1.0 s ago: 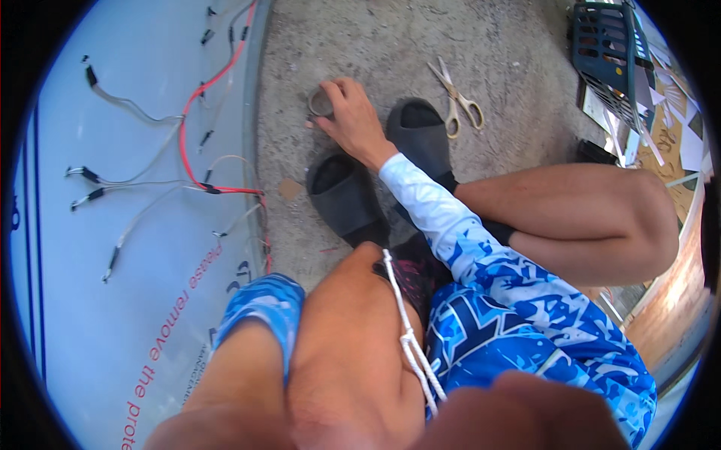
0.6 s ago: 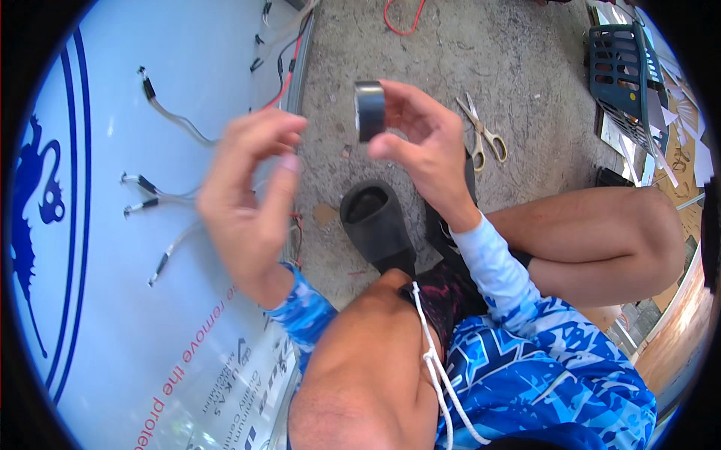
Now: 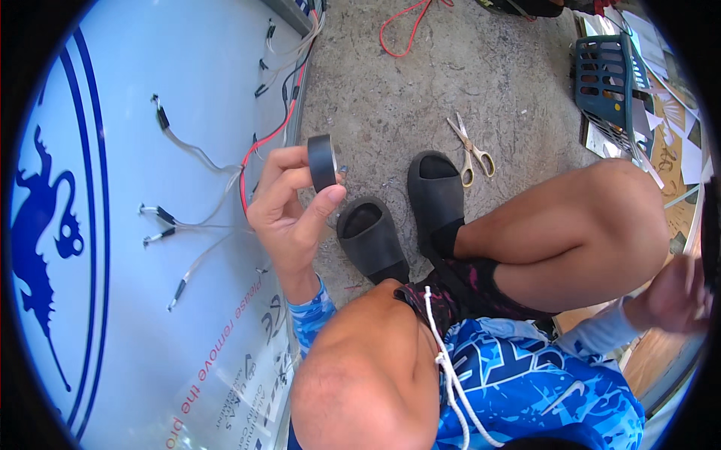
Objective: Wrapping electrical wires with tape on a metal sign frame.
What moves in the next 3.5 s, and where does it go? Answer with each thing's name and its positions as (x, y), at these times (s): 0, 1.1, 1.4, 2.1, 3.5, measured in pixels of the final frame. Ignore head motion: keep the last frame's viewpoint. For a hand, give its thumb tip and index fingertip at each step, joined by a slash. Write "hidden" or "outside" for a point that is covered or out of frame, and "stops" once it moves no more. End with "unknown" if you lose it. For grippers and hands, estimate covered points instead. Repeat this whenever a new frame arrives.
black electrical tape roll: (322, 163) (307, 153) (311, 98) hidden hidden
scissors with cream handles: (469, 146) (505, 105) (493, 70) (495, 29) (495, 29)
left hand: (332, 204)/(318, 193) (320, 172)/(311, 154) (330, 126)/(311, 92) unknown
right hand: (513, 266)/(512, 224) (501, 108)/(508, 118) (487, 69)/(495, 83) outside unknown

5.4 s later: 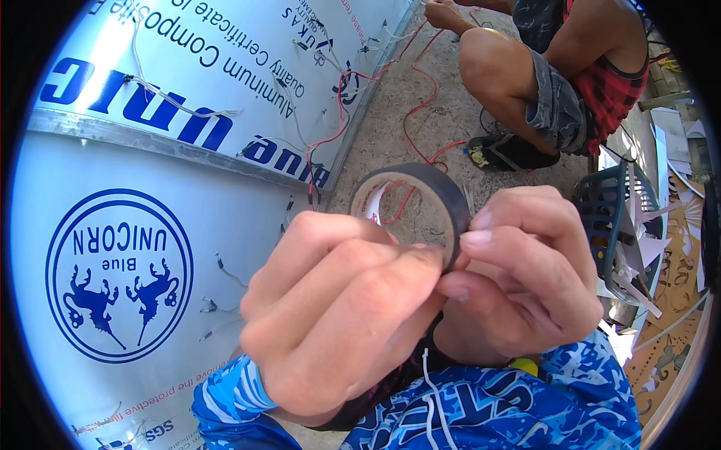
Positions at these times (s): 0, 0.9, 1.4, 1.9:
black electrical tape roll: (410, 216) (446, 262) (485, 285) (461, 286)
left hand: (421, 267)/(413, 262) (450, 316)/(442, 216) (511, 362)/(490, 253) (481, 370)/(471, 254)
right hand: (424, 281)/(472, 228) (477, 258)/(492, 218) (491, 284)/(523, 270) (481, 311)/(510, 274)

